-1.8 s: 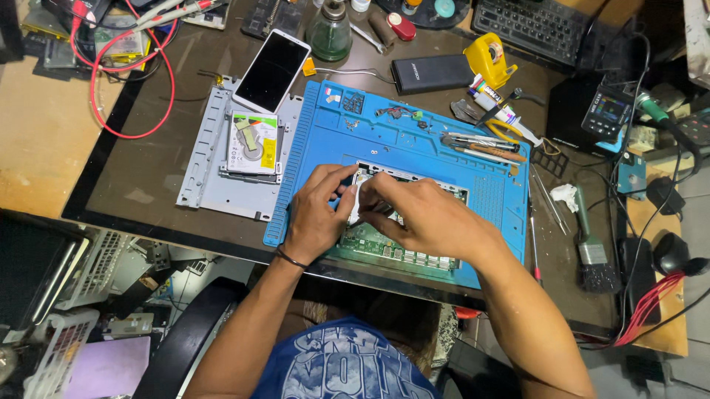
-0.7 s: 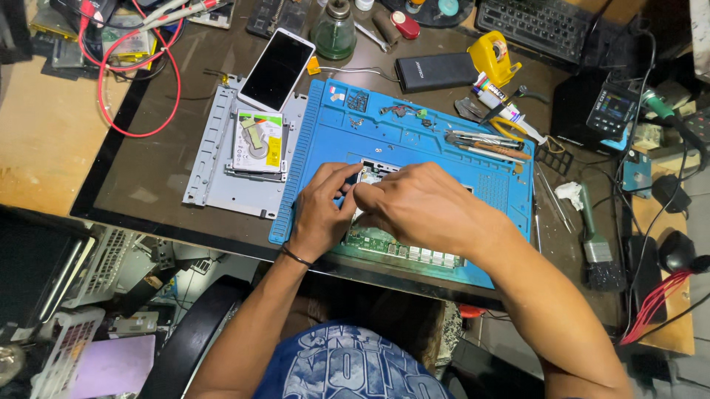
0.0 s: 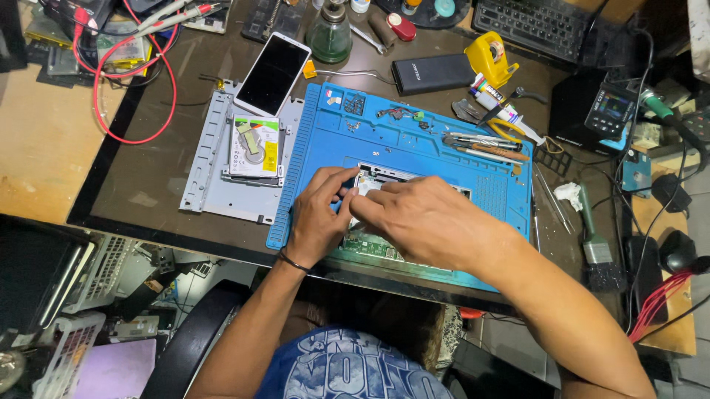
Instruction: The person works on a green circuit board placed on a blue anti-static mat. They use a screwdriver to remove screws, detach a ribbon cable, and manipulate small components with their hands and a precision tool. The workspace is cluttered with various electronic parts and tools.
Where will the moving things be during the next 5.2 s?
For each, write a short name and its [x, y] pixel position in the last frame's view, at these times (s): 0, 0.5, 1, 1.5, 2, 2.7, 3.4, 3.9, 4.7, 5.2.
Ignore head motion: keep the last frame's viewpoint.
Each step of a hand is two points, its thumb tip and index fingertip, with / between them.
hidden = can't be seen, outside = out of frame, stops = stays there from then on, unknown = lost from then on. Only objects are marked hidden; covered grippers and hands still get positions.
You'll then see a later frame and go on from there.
left hand: [355, 191]/[359, 169] [354, 190]/[358, 169] [355, 191]/[358, 171] [354, 189]/[357, 169] [353, 190]/[357, 170] [353, 190]/[357, 169] [342, 209]/[358, 199] [353, 226]/[350, 233] [361, 228]/[348, 231] [349, 226]/[335, 236]
right hand: [386, 223]/[378, 220] [380, 221]/[373, 214] [367, 234]/[372, 230] [363, 232]/[384, 232] [377, 221]/[388, 220] [370, 229]/[379, 230] [374, 222]/[381, 225] [366, 232]/[369, 231] [373, 221]/[378, 224] [370, 222]/[360, 219]

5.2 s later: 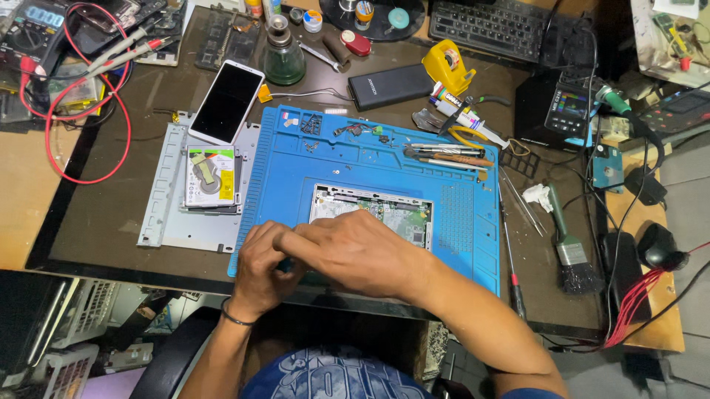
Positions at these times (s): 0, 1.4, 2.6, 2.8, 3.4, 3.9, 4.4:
slim metal precision tool: hidden [455, 208] [447, 235] stops
left hand: [306, 249]/[292, 260] [307, 100]/[313, 90] [313, 105]/[320, 95] stops
right hand: [304, 251]/[297, 248] [456, 217]/[462, 208] [386, 93]/[360, 51] [390, 93]/[362, 57] [385, 76]/[357, 55] [381, 72]/[355, 57] [350, 89]/[344, 84]

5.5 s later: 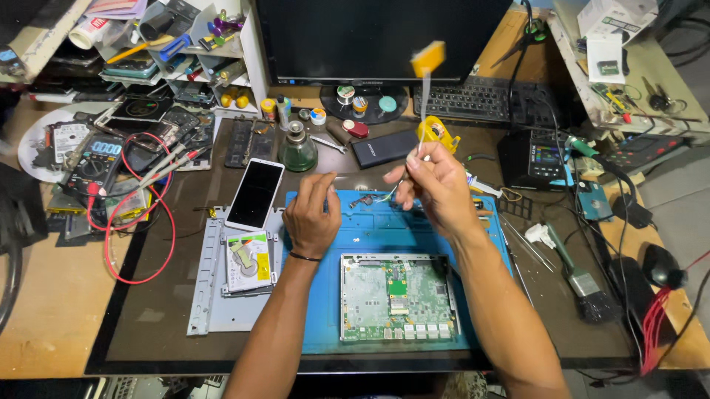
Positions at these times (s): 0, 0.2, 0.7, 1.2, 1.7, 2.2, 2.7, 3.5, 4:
thin white antenna wire with a yellow tab: [418, 150] [456, 182] [468, 210] [464, 210] [463, 217] [458, 212] [454, 215] [450, 217] [452, 211]
left hand: [330, 186]/[336, 174] [377, 199]/[383, 191] [412, 225]/[416, 229] [403, 229]/[409, 226] [402, 229]/[409, 227] [392, 223]/[400, 219] [384, 218]/[385, 216] [391, 225]/[392, 223] [393, 226]/[391, 222]
right hand: [410, 159]/[413, 158] [447, 189]/[444, 190] [458, 206]/[448, 207] [465, 205]/[453, 207] [467, 207]/[462, 208] [459, 203]/[456, 200] [459, 205]/[455, 202] [447, 218]/[439, 207] [456, 208]/[442, 208]

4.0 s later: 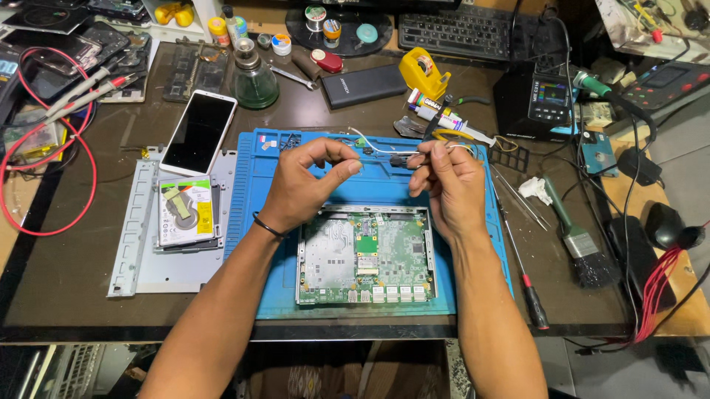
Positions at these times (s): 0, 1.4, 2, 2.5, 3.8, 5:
thin white antenna wire with a yellow tab: [433, 150] [428, 152] [447, 150] [440, 142] [463, 157] [450, 151]
left hand: [357, 165]/[356, 160] [345, 147]/[351, 140] [344, 148]/[344, 154] [339, 146]/[347, 156] [376, 186]/[377, 187] [368, 177]/[367, 182]
right hand: [438, 146]/[422, 148] [431, 148]/[418, 150] [467, 144]/[455, 142] [462, 144]/[448, 122] [452, 150]/[437, 148] [453, 142]/[436, 151]

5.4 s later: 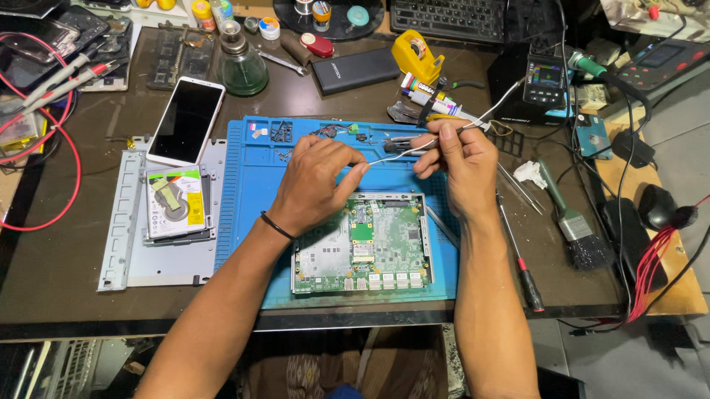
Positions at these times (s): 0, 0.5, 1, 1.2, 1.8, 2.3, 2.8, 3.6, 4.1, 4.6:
thin white antenna wire with a yellow tab: [445, 135] [446, 137] [441, 135] [442, 134] [440, 142] [436, 127] [432, 122] stops
left hand: [365, 165]/[362, 167] [366, 166]/[364, 167] [362, 160]/[359, 164] [353, 155]/[350, 161] [347, 146]/[344, 148] [333, 136]/[328, 145] [342, 140]/[339, 144] [342, 138]/[340, 142] [337, 135]/[334, 142] [340, 139]/[339, 146]
right hand: [448, 126]/[432, 126] [448, 128]/[438, 116] [443, 127]/[432, 128] [449, 126]/[432, 130] [421, 141]/[416, 131] [458, 129]/[456, 119] [468, 124]/[460, 115] [465, 124]/[455, 118] [465, 124]/[455, 117] [474, 121]/[462, 114]

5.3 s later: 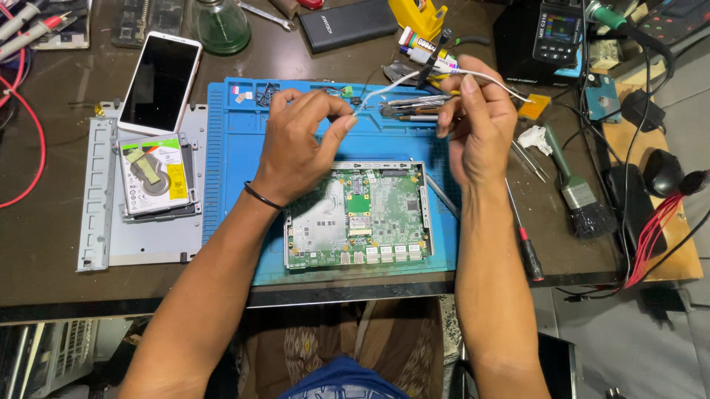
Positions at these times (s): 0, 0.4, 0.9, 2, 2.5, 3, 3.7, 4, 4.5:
thin white antenna wire with a yellow tab: [440, 71] [451, 110] [469, 106] [481, 110] [475, 115] [457, 113] [448, 114] [450, 115] [456, 118]
left hand: [351, 117]/[345, 124] [366, 130]/[361, 131] [398, 137]/[396, 139] [342, 114]/[344, 117] [372, 147]/[381, 144] [408, 126]/[400, 121] [399, 174]/[407, 168] [410, 169]/[415, 159] [417, 161]/[411, 170]
right hand: [466, 81]/[462, 62] [410, 166]/[396, 91] [420, 114]/[414, 114] [420, 135]/[421, 138] [411, 143]/[411, 146] [409, 142]/[414, 147] [412, 136]/[420, 148] [417, 137]/[418, 146] [417, 142]/[420, 148]

